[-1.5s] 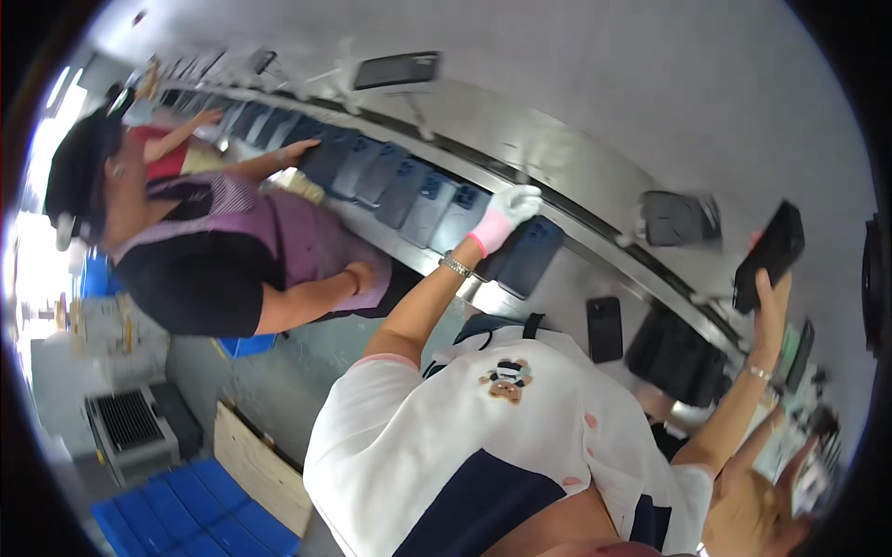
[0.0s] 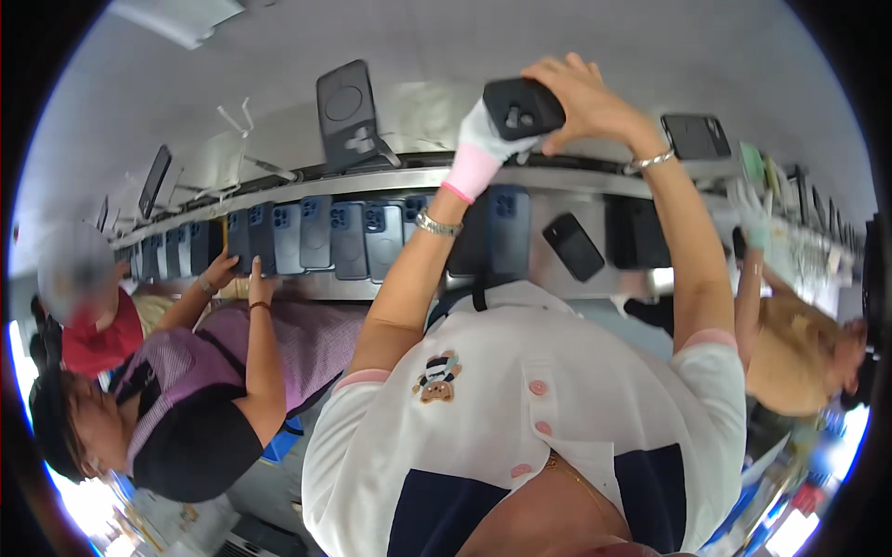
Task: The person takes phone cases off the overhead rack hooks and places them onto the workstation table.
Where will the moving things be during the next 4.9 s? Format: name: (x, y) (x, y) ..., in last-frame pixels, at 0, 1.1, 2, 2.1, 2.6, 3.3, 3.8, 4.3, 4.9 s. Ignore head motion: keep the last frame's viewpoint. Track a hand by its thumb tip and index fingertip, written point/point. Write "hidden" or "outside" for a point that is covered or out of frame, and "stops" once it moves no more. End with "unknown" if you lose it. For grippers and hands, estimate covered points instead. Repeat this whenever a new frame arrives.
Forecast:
black phone case: (573, 246) (592, 232) (539, 77) (517, 97) (679, 81) (493, 50) (515, 66) (548, 113) (697, 132)
left hand: (538, 134)/(515, 94) (329, 190)/(293, 188) (480, 117)/(470, 103) (512, 117)/(502, 99) (522, 184)/(519, 163) (329, 141)/(256, 173) (374, 120)/(369, 103) (558, 132)/(546, 115) (516, 198)/(512, 182)
right hand: (552, 148)/(526, 79) (585, 268)/(581, 208) (546, 125)/(539, 45) (546, 129)/(523, 58) (678, 127)/(688, 76) (472, 115)/(440, 51) (477, 111)/(460, 43) (576, 144)/(552, 83) (612, 229)/(637, 204)

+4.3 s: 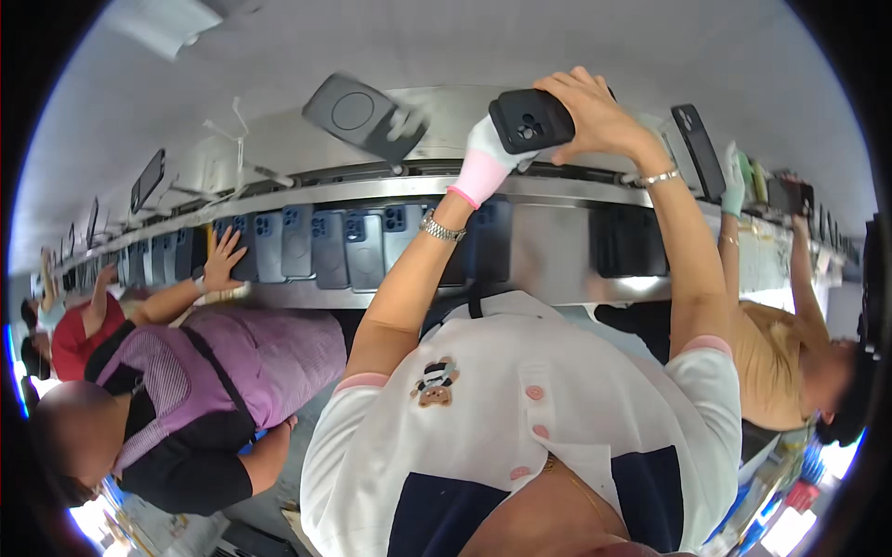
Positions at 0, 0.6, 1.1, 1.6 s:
black phone case: (531, 120) (686, 138) (686, 138) hidden
left hand: (539, 142)/(527, 123) (497, 209)/(493, 191) (453, 205)/(449, 189) (408, 163)/(313, 159)
right hand: (557, 154)/(533, 90) (597, 237)/(622, 211) (600, 263)/(627, 226) (615, 253)/(638, 207)

